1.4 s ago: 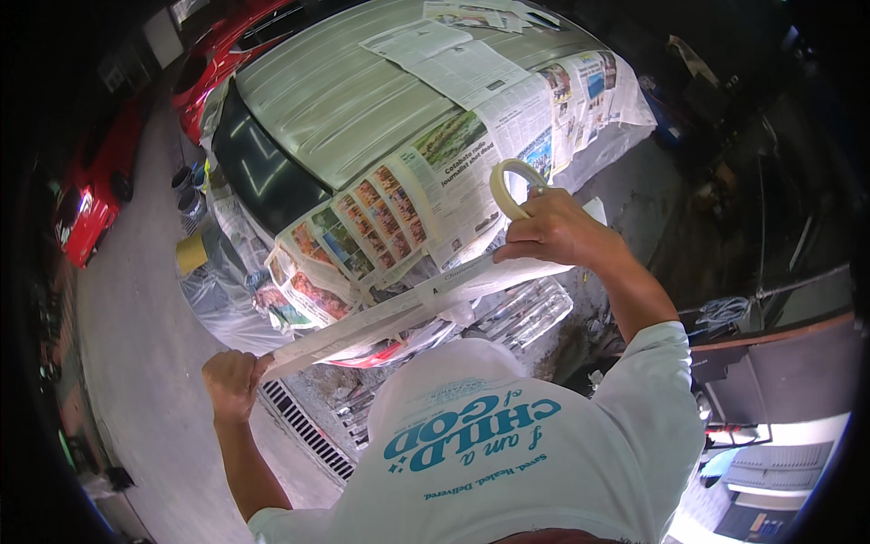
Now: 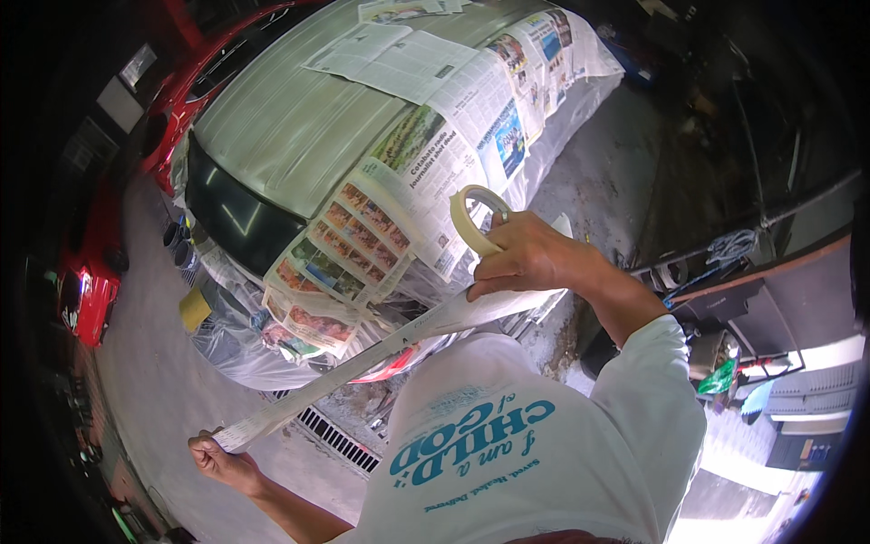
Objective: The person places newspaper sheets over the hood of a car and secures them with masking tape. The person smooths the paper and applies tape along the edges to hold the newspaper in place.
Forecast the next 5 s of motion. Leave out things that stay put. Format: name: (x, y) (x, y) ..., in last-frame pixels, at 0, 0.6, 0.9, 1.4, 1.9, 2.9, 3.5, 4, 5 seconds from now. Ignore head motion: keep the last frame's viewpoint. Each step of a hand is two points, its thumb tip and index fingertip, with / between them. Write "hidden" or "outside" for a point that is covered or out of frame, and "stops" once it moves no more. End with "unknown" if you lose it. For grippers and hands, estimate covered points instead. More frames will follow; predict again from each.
roll of masking tape: (481, 220) (481, 204) (481, 201) (465, 208) (406, 262) (393, 229) (319, 267) (332, 245) (299, 262)
large newspaper sheet: (415, 335) (369, 378) (371, 373) (396, 365) (368, 436) (375, 452) (255, 473) (235, 466) (250, 446)
left hand: (199, 440)/(213, 448) (249, 454)/(246, 449) (257, 440)/(254, 435) (313, 441)/(314, 437) (322, 525)/(329, 517) outside (212, 527)/(213, 522) (192, 517)/(193, 513) (199, 539)/(205, 532)
right hand: (478, 298)/(494, 278) (484, 279)/(490, 263) (486, 268)/(493, 255) (484, 266)/(485, 252) (447, 296)/(445, 292) (460, 278)/(437, 275) (354, 337)/(350, 323) (372, 314)/(354, 289) (326, 318)/(319, 311)

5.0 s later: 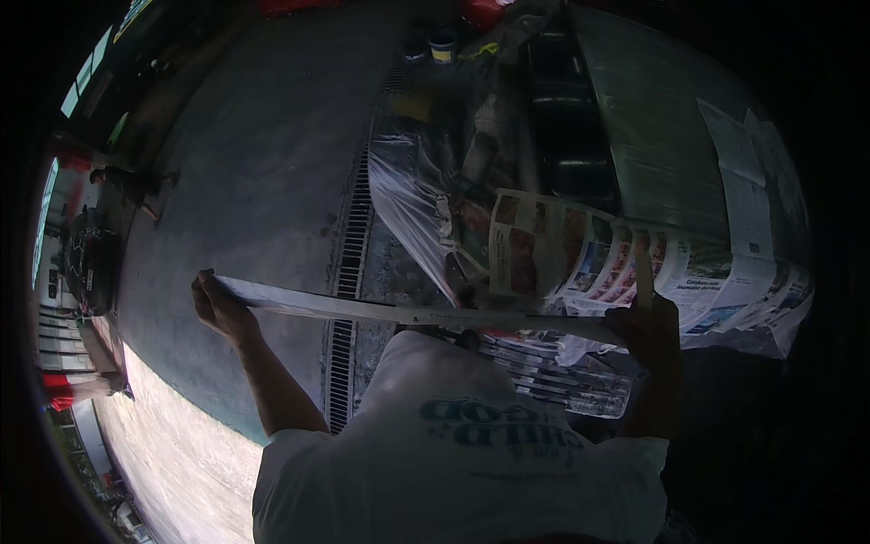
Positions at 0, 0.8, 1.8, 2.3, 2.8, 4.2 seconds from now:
roll of masking tape: (644, 280) (688, 337) (630, 251) (622, 236) (619, 242) (616, 131)
large newspaper sheet: (421, 317) (408, 328) (527, 151) (538, 140) (547, 131) (522, 152)
left hand: (199, 274)/(212, 271) (72, 256)/(82, 261) (553, 24)/(553, 21) (563, 32)/(560, 30) (569, 39)/(567, 37) (565, 74)/(570, 50)
right hand: (606, 328)/(609, 320) (634, 376)/(651, 357) (600, 236)/(608, 229) (595, 221)/(602, 218) (593, 227)/(600, 226) (594, 126)/(606, 99)

